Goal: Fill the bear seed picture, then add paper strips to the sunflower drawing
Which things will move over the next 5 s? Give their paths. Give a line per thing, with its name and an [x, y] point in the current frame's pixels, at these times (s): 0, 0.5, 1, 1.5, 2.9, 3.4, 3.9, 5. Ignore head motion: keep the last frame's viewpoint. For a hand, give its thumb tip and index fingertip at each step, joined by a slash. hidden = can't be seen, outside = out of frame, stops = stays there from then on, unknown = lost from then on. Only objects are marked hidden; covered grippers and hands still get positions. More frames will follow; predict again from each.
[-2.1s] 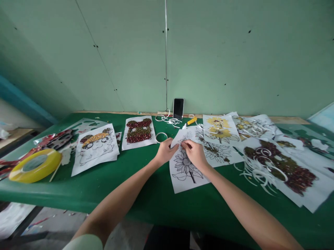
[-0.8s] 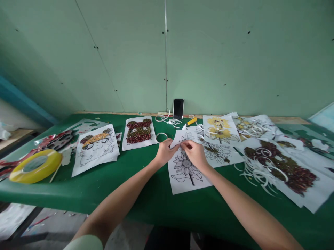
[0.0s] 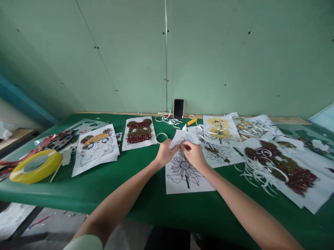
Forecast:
sunflower line drawing sheet: [186, 161] [186, 161] [186, 161] [186, 161] [180, 151] [178, 153] [173, 159] [182, 136]
left hand: [177, 145]/[173, 149] [177, 145]/[172, 149] [177, 144]/[171, 149] [178, 144]/[172, 149] [170, 135]/[167, 129] [170, 136]/[165, 133] unknown
right hand: [181, 146]/[180, 148] [181, 146]/[180, 148] [181, 146]/[180, 147] [181, 146]/[180, 147] [196, 132]/[198, 128] [191, 137]/[193, 130] [190, 141]/[190, 134] [193, 135]/[191, 131]

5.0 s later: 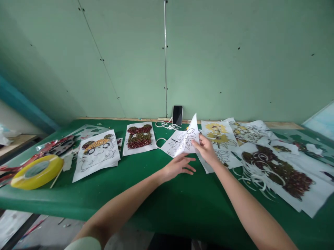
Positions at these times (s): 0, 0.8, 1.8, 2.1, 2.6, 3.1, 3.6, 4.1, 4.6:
sunflower line drawing sheet: [182, 141] [171, 141] [171, 141] [171, 142] [172, 136] stops
left hand: [193, 158]/[194, 154] [171, 143]/[170, 152] [178, 146]/[170, 157] [179, 148]/[174, 155] stops
right hand: [192, 140]/[190, 136] [184, 145]/[184, 150] [184, 148]/[179, 145] [182, 149]/[179, 148] [181, 150]/[179, 151] [181, 150]/[179, 152] stops

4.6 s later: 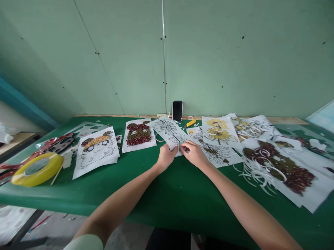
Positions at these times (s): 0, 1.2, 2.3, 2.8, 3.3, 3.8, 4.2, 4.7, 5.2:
sunflower line drawing sheet: [171, 133] [173, 138] [178, 145] [175, 145] [175, 156] [180, 164] stops
white tape backing strip: hidden [210, 128] [209, 129] [209, 128] [208, 129] [208, 129] [208, 129] [209, 131] [203, 132]
left hand: [177, 146]/[172, 152] [175, 144]/[165, 151] [167, 142]/[168, 142] [168, 150]/[173, 147] [174, 153]/[177, 149] [173, 151]/[174, 150] [176, 153]/[174, 150] [170, 148]/[169, 151] [163, 142]/[164, 145]
right hand: [181, 148]/[180, 150] [215, 129]/[214, 130] [212, 129]/[211, 131] [212, 129]/[211, 130] [210, 129]/[210, 131] [210, 130]/[210, 131] [210, 130]/[210, 132] [213, 131]/[213, 133] [206, 131]/[206, 133]

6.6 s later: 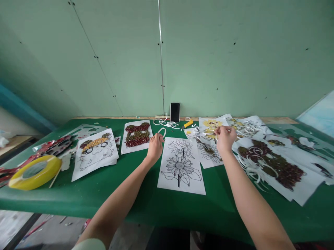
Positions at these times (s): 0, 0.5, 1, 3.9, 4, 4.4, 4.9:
thin white tape roll: [161, 133] [161, 135] [162, 135] [166, 139] [166, 136] [165, 139] [173, 142]
left hand: [159, 138]/[163, 141] [160, 138]/[162, 141] [161, 138]/[163, 142] [161, 135]/[161, 140] [160, 134]/[160, 140] [164, 139]/[162, 140] [174, 142]/[173, 134]
right hand: [220, 126]/[221, 126] [212, 129]/[212, 129] [197, 136]/[196, 139] unknown

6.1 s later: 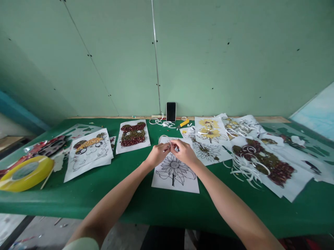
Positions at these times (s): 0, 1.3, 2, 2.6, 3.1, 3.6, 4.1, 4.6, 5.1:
left hand: [169, 148]/[171, 149] [160, 137]/[162, 141] [164, 138]/[165, 142] [167, 142]/[169, 145] [167, 145]/[171, 144] [167, 145]/[171, 144] stops
right hand: [172, 146]/[168, 143] [174, 144]/[167, 136] [170, 144]/[171, 145] [172, 144]/[169, 144] [169, 146]/[166, 138] [170, 145]/[170, 140] [171, 146]/[175, 149] [170, 145]/[167, 145] [169, 146]/[170, 146]

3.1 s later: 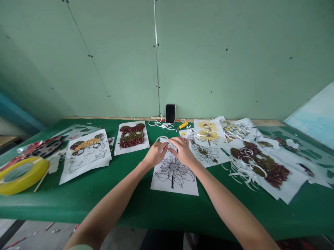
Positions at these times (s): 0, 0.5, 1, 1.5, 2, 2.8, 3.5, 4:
thin white tape roll: [163, 142] [163, 142] [162, 142] [162, 142] [163, 143] [164, 147] stops
left hand: [167, 146]/[171, 146] [167, 147]/[171, 146] [166, 146]/[168, 147] [166, 146]/[169, 146] [166, 147]/[169, 148] [168, 146]/[166, 154] stops
right hand: [169, 148]/[165, 140] [169, 147]/[169, 142] [170, 148]/[174, 151] [170, 147]/[167, 147] stops

